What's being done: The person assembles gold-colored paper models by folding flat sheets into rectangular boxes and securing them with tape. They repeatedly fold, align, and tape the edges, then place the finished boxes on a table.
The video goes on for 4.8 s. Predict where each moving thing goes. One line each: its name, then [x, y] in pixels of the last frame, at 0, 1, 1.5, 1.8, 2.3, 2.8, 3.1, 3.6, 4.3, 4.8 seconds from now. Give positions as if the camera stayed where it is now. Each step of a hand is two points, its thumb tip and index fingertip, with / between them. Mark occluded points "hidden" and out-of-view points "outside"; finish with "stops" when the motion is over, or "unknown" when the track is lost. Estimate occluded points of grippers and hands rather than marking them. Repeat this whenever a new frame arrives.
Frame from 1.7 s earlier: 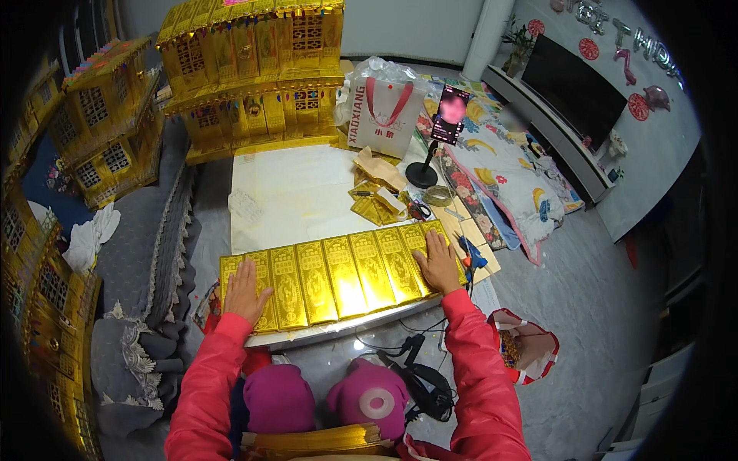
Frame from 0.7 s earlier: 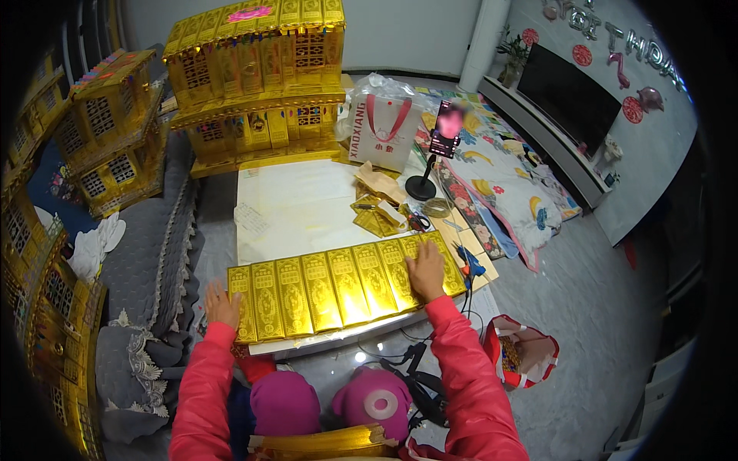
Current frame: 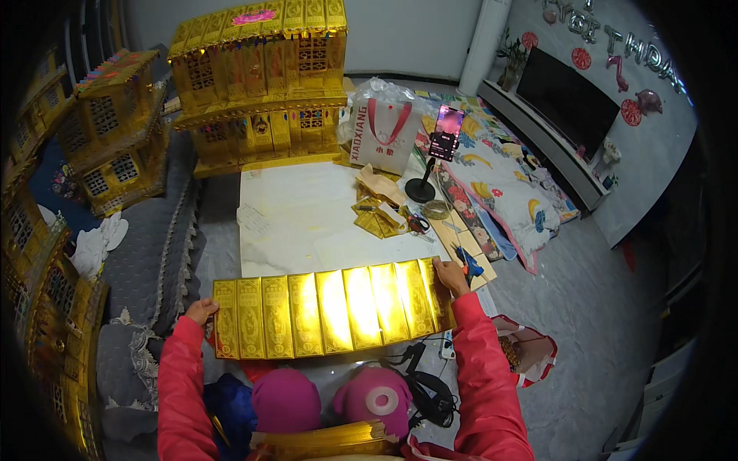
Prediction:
long gold paper panel: [333, 309] [343, 283] [347, 279] [347, 278] [345, 278] [347, 288] stops
left hand: [216, 303]/[220, 301] [234, 326]/[225, 302] [246, 320]/[234, 305] [247, 318]/[234, 306] [240, 312]/[227, 301] [379, 425]/[394, 387] outside outside outside outside/[415, 452]
right hand: [432, 257]/[437, 270] [450, 290]/[452, 274] [577, 211]/[538, 187] unknown

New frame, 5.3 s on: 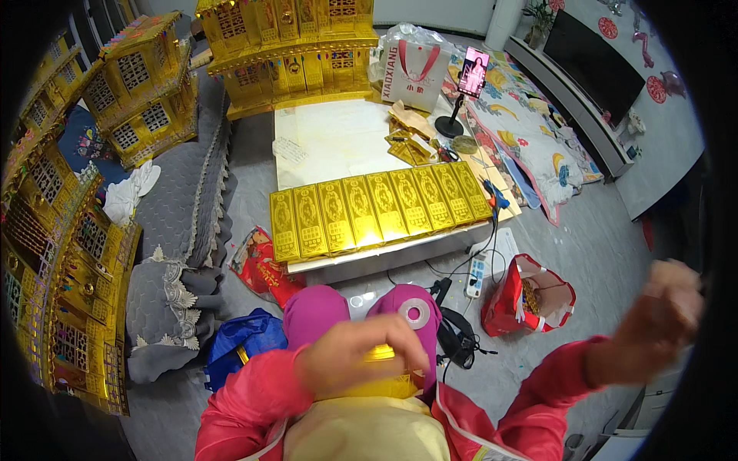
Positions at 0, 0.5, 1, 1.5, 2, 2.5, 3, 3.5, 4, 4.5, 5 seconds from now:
roll of clear tape: [414, 313] [414, 313] [414, 313] [413, 308] [420, 282] [426, 274] [423, 266] [424, 263] [406, 271] [501, 218] [500, 202]
left hand: [391, 372]/[411, 362] outside outside [353, 294]/[355, 304] [382, 252]/[393, 253] [370, 245]/[373, 269] [387, 269]/[402, 252] [389, 277]/[400, 250] [358, 255]/[354, 255] [272, 252]/[268, 252] [287, 250]/[284, 248]
right hand: [657, 318]/[644, 300] [527, 305]/[506, 310] [477, 315]/[463, 319] [421, 328]/[417, 312] [443, 296]/[442, 261] [458, 281]/[445, 251] [453, 272]/[441, 246] [442, 277]/[446, 250] [409, 280]/[413, 261] [491, 225]/[497, 221] [486, 209]/[496, 204]

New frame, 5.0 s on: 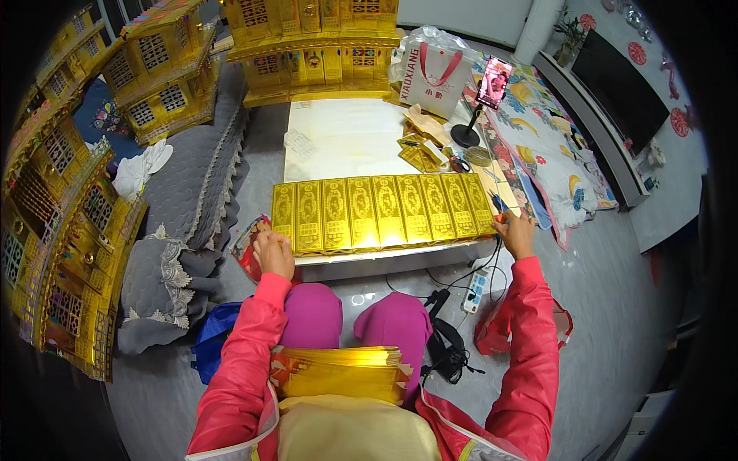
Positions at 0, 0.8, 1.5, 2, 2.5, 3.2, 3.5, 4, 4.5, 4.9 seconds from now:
roll of clear tape: [507, 219] [517, 224] [531, 416] [520, 451] [418, 315] [399, 321] stops
left hand: [286, 242]/[283, 240] [245, 230]/[243, 229] [111, 207]/[106, 207] [101, 207]/[97, 205] [103, 207]/[98, 205] [141, 197]/[138, 194] [177, 203]/[176, 201] [271, 233]/[268, 236] [281, 237]/[278, 238] [284, 238]/[280, 238]
right hand: [493, 225]/[503, 221] [503, 221]/[511, 217] [473, 447]/outside outside [412, 339]/[424, 332] outside [512, 266]/[508, 276] [486, 217]/[490, 219] stops

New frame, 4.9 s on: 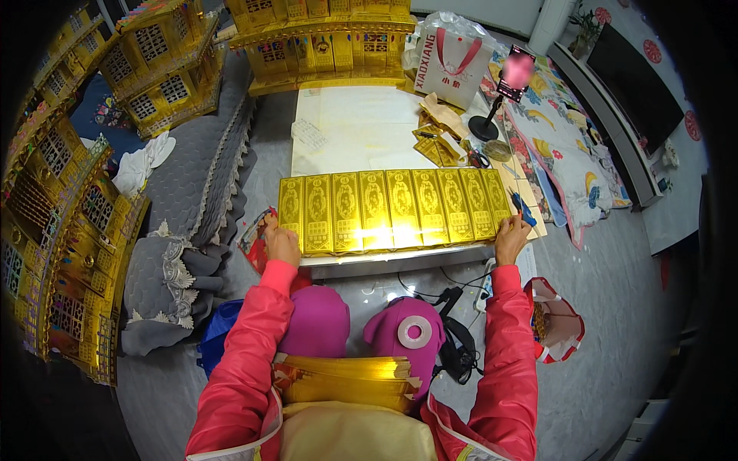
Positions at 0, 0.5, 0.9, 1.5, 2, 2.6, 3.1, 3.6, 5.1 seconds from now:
roll of clear tape: [414, 332] [414, 332] [414, 332] [414, 332] [414, 332] [411, 330] [420, 307] [408, 309] [401, 313]
left hand: [292, 234]/[288, 234] [296, 233]/[282, 214] [368, 272]/[377, 235] [314, 274]/[315, 235] unknown
right hand: [504, 220]/[509, 219] [508, 217]/[520, 212] [389, 264]/[392, 231] [412, 253]/[420, 221] [439, 247]/[451, 217] [438, 346]/[427, 328] [433, 322]/[441, 293] [418, 318]/[427, 283] [417, 318]/[414, 299]

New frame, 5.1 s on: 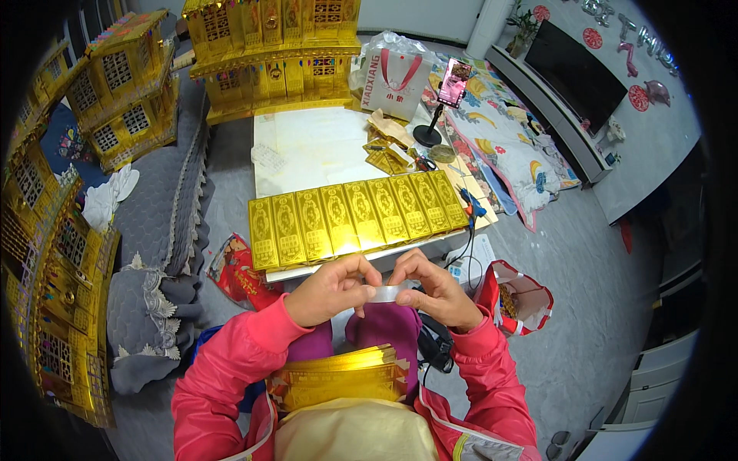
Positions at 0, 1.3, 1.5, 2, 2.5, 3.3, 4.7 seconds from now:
roll of clear tape: [384, 294] [396, 259] [393, 252] [383, 253] [385, 258] [385, 275] [387, 241]
left hand: [372, 292]/[374, 284] [376, 290]/[389, 248] [376, 284]/[386, 248] [369, 258]/[365, 252] [368, 254]/[378, 248] [375, 277]/[375, 261] [365, 246]/[361, 237]
right hand: [397, 300]/[391, 285] [403, 266]/[406, 251] [396, 266]/[404, 249] [379, 275]/[390, 259] [407, 264]/[403, 251] [394, 279]/[390, 264] [387, 258]/[398, 243]

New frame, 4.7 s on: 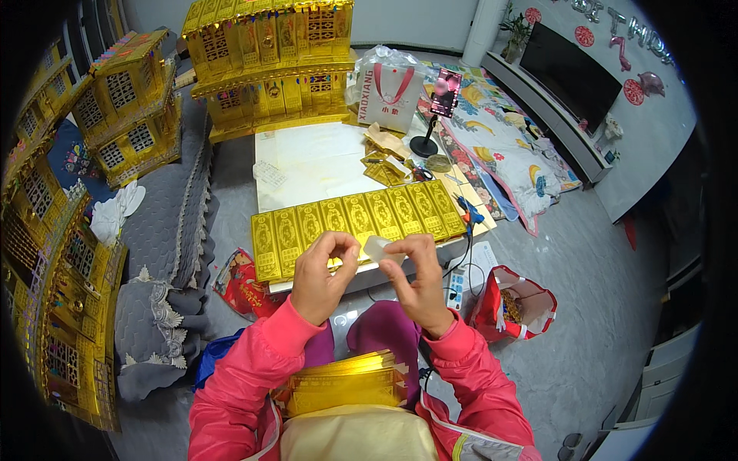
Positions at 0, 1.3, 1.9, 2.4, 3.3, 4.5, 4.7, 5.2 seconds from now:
roll of clear tape: [384, 250] [377, 271] [465, 232] [485, 227] [490, 216] [526, 383] [547, 344] [398, 322]
left hand: [360, 255]/[355, 246] [357, 273]/[353, 273] [272, 262]/[268, 264] [249, 265]/[245, 269] [207, 264]/[206, 265] [98, 248]/[101, 248] [97, 249]/[101, 249] [106, 242]/[108, 244]
right hand: [381, 266]/[390, 251] [371, 283]/[377, 265] [452, 238]/[458, 233] [470, 234]/[475, 226] [472, 215]/[477, 208] [498, 448]/[507, 454] [480, 391]/[489, 381] [383, 341]/[388, 319]

